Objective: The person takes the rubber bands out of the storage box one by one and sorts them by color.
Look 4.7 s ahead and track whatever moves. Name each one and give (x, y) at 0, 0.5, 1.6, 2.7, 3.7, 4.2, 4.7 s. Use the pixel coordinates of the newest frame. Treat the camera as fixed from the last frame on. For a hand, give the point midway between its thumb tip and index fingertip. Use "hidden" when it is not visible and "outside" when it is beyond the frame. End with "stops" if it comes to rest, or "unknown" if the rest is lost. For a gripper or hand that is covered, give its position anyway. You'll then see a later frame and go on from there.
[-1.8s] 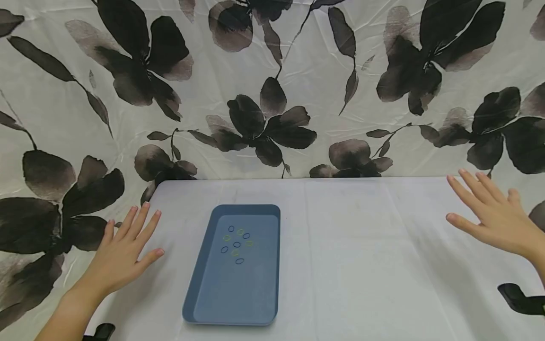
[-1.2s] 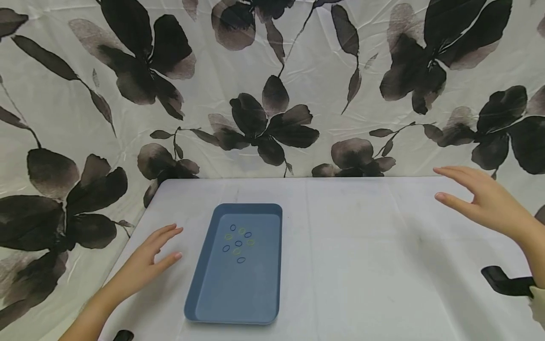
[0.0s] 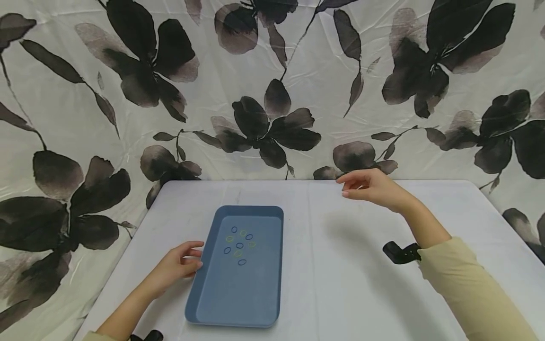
yellow rubber band: (253, 245) (253, 245) (253, 245) (251, 247) (251, 245) (248, 237) (258, 230)
right hand: (331, 189) (303, 200) (251, 231) (244, 241) (245, 241) (243, 233) (251, 228)

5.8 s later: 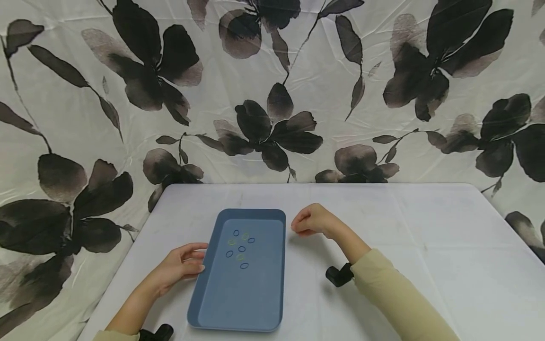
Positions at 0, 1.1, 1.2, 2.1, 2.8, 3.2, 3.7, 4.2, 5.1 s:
yellow rubber band: (292, 230) (300, 236) stops
right hand: (284, 227) (294, 232) (294, 233) (291, 236) (294, 234) (291, 227) (272, 221) (253, 225) (244, 236)

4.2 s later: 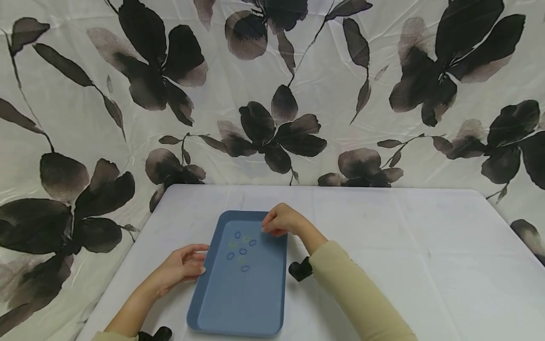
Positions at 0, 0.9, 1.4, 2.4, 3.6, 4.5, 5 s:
blue rubber band: (253, 242) (253, 242) (252, 246) (249, 247) (266, 243) (293, 247) (298, 257)
right hand: (255, 228) (246, 239) (246, 243) (243, 244) (259, 242) (286, 247) (292, 257)

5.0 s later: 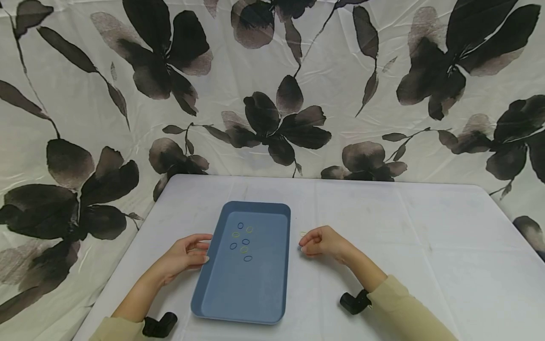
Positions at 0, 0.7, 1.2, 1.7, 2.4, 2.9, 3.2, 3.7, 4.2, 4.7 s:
right hand: (294, 248) (295, 252) (296, 252) (298, 244) (285, 222) (274, 217) (267, 216) (255, 216) (244, 222) (243, 224)

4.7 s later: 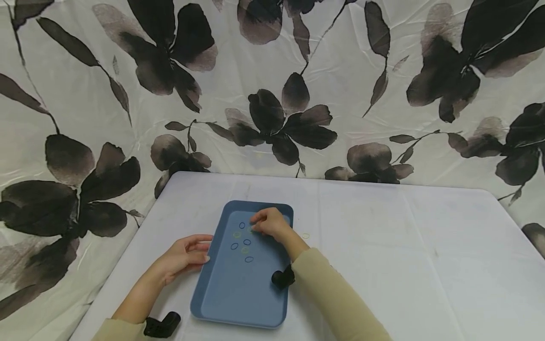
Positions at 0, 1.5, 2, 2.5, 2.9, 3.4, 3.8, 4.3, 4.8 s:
yellow rubber band: (251, 230) (253, 233) (254, 232) (254, 230) (257, 230) (265, 227) (275, 226) (287, 225) (301, 225)
right hand: (245, 224) (248, 230) (249, 228) (249, 226) (252, 227) (259, 224) (268, 224) (280, 223) (295, 223)

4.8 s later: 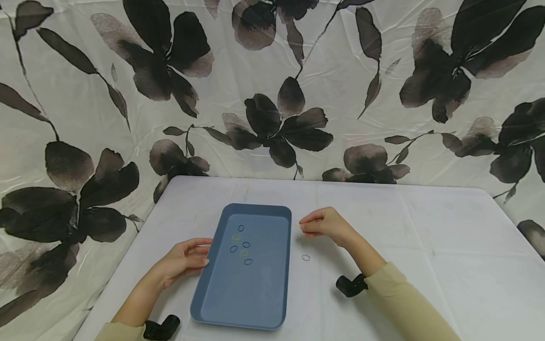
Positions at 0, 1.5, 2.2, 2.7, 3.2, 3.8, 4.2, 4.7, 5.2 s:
yellow rubber band: (299, 226) (315, 237) (316, 237) (316, 237) (316, 237) (316, 237) (316, 237) hidden hidden
right hand: (293, 225) (307, 235) (308, 235) (308, 227) (301, 219) (289, 215) (278, 216) (262, 221) (247, 225)

